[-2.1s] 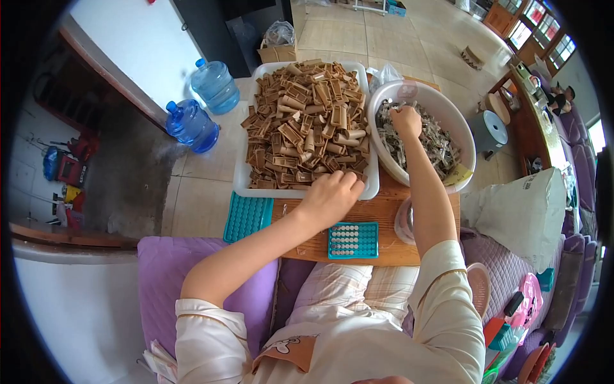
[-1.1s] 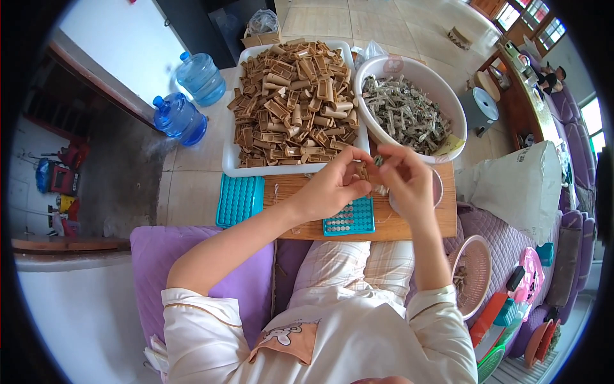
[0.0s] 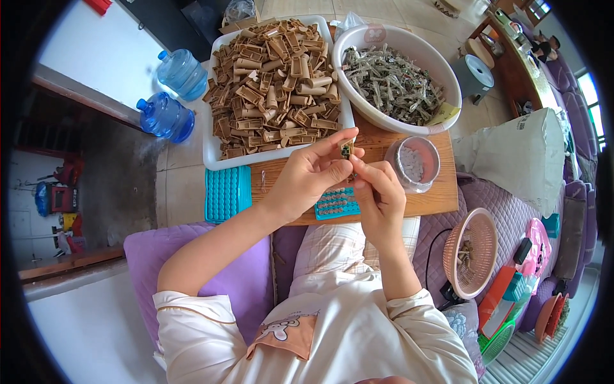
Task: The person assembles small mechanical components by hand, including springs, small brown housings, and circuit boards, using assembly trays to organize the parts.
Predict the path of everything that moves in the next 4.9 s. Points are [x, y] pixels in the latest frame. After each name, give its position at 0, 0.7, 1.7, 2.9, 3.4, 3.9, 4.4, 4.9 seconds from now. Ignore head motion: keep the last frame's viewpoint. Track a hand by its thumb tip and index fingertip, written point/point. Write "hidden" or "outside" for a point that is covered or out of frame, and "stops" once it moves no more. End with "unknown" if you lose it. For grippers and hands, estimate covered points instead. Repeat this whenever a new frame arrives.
brown plastic housing half: [347, 156] [338, 155] [339, 155] [351, 175] [354, 182] [354, 181] [346, 174] [347, 175]
small circuit board with LED wire bundle: [346, 151] [335, 148] [334, 150] [350, 177] [354, 178] [354, 177] [346, 168] [347, 169]
left hand: [349, 162]/[353, 130] [336, 149]/[343, 132] [327, 145]/[339, 132] [354, 183]/[360, 167] [355, 174]/[365, 166] [354, 174]/[365, 165] [342, 159]/[354, 157] [343, 160]/[356, 156]
right hand: [356, 180]/[353, 159] [357, 174]/[371, 174] [357, 175]/[363, 175] [346, 184]/[358, 161] [361, 186]/[363, 162] [358, 186]/[358, 163] outside outside

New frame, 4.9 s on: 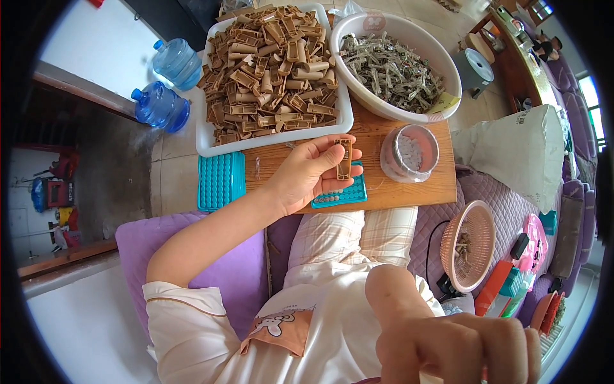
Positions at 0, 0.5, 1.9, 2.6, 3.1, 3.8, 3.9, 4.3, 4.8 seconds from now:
brown plastic housing half: [343, 159] [346, 166] [335, 199] [326, 191] [329, 197] stops
small circuit board with LED wire bundle: [343, 154] [347, 160] [341, 193] [329, 183] [331, 189] [332, 196] [328, 194] stops
left hand: [339, 144]/[352, 141] [345, 150]/[355, 149] [342, 200]/[347, 188] [329, 185]/[336, 178] [333, 192]/[338, 186] [333, 203]/[338, 196] [331, 200]/[336, 195] [330, 191]/[336, 189] [331, 196]/[338, 193]

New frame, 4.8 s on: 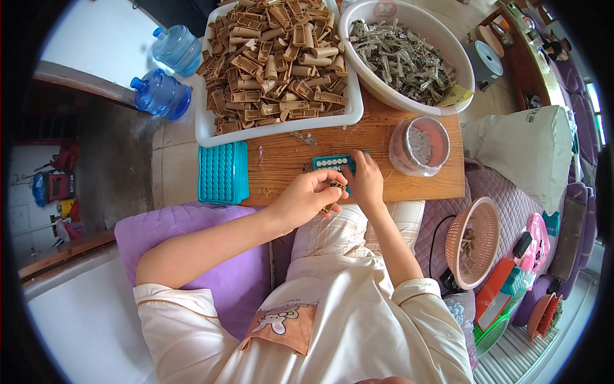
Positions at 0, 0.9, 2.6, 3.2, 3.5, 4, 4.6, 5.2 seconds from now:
brown plastic housing half: [333, 193] [338, 182] [337, 177] [334, 164] [335, 149] [340, 151] [337, 163] [353, 190]
small circuit board with LED wire bundle: [337, 186] [339, 180] [338, 169] [337, 157] [338, 150] [331, 142] [322, 133] [362, 146]
brown plastic housing half: hidden hidden [327, 89] [361, 112] [360, 154] [349, 152] [343, 163] [357, 190]
left hand: [339, 191]/[346, 187] [340, 187]/[342, 173] [334, 166]/[344, 160] [336, 160]/[342, 144] [339, 159]/[342, 137] [342, 165]/[344, 139] [347, 173]/[344, 150] [360, 202]/[351, 168]
right hand: [349, 167]/[354, 154] [347, 184]/[355, 179] [337, 109]/[335, 104] [367, 123]/[370, 114] [359, 169]/[365, 158] [345, 168]/[350, 158] [320, 181]/[321, 174] [335, 189]/[338, 176]

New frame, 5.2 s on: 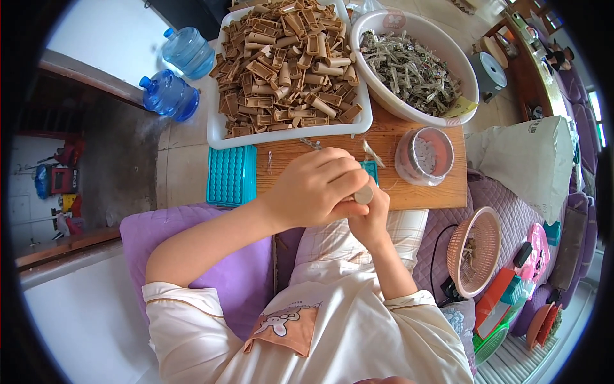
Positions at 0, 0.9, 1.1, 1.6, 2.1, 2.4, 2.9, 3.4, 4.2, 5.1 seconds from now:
brown plastic housing half: [362, 196] [365, 200] [363, 202] [342, 178] [339, 182] [338, 182] [339, 184] [343, 183] [346, 188] [353, 188]
brown plastic housing half: [366, 196] [369, 200] [367, 203] [345, 178] [342, 183] [341, 182] [342, 184] [347, 183] [349, 188] [356, 188]
left hand: [369, 207]/[362, 174] [369, 220]/[351, 205] [365, 203]/[368, 194] [336, 163]/[354, 170] [334, 167]/[346, 172] [334, 167]/[345, 172] [337, 168]/[348, 176] [338, 166]/[350, 177] [343, 172]/[357, 176] [349, 170]/[363, 173]
right hand: [344, 194]/[347, 181] [352, 219]/[355, 212] [362, 220]/[352, 227] [407, 178]/[404, 165] [428, 155]/[423, 150] [430, 147]/[425, 141] [436, 142]/[432, 144] [433, 142]/[427, 140] [367, 175]/[364, 172] [373, 176]/[371, 173]

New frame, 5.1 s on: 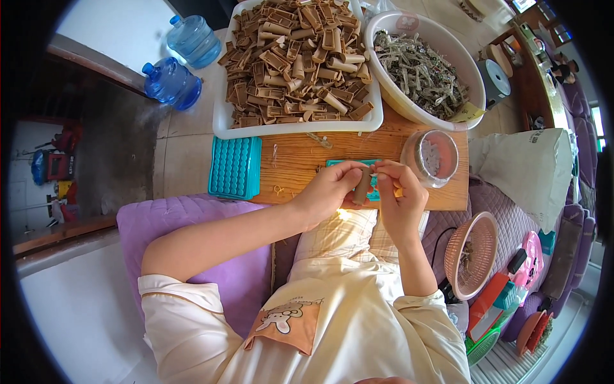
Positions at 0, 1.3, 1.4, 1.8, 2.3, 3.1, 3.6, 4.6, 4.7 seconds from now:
brown plastic housing half: [362, 185] [356, 184] [352, 182] [354, 178] [344, 175] [379, 209] [368, 209] [364, 240] hidden
small circuit board with LED wire bundle: hidden hidden hidden hidden hidden [382, 154] [388, 149] [374, 177] [370, 166]
brown plastic housing half: [365, 185] [359, 184] [355, 182] [357, 178] [347, 175] [380, 207] [369, 206] [367, 239] hidden
left hand: [359, 167]/[371, 171] [354, 168]/[364, 171] [352, 169]/[360, 170] [352, 163]/[360, 166] [340, 160]/[349, 166] [367, 223]/[387, 221] [376, 220]/[372, 196] [384, 257]/[387, 224] [376, 237]/[377, 204]
right hand: [383, 174]/[381, 171] [371, 175]/[371, 173] [365, 175]/[365, 172] [373, 170]/[371, 164] [357, 162]/[356, 163] [400, 193]/[365, 193] [405, 210]/[364, 186] [362, 240]/[358, 225] [386, 225]/[376, 213]

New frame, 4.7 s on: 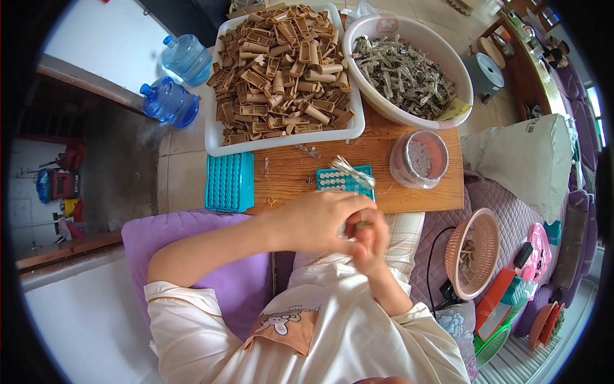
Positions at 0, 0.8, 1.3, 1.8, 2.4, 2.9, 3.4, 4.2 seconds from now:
brown plastic housing half: hidden hidden hidden hidden hidden [334, 155] [333, 171] [329, 178]
small circuit board with LED wire bundle: hidden hidden hidden [451, 35] [454, 92] [425, 117] [362, 159] [372, 181]
left hand: [360, 242]/[360, 210] [256, 113]/[249, 99] [254, 109]/[260, 102] [267, 115]/[271, 103] [272, 118]/[275, 111] [334, 163]/[336, 149] [358, 180]/[348, 156] [363, 191]/[361, 171]
right hand: [370, 229]/[363, 218] [487, 192]/[492, 187] [426, 73]/[429, 67] [459, 45]/[458, 43] [457, 85]/[458, 88] [443, 114]/[440, 123] [359, 176]/[369, 167] [379, 188]/[385, 186]

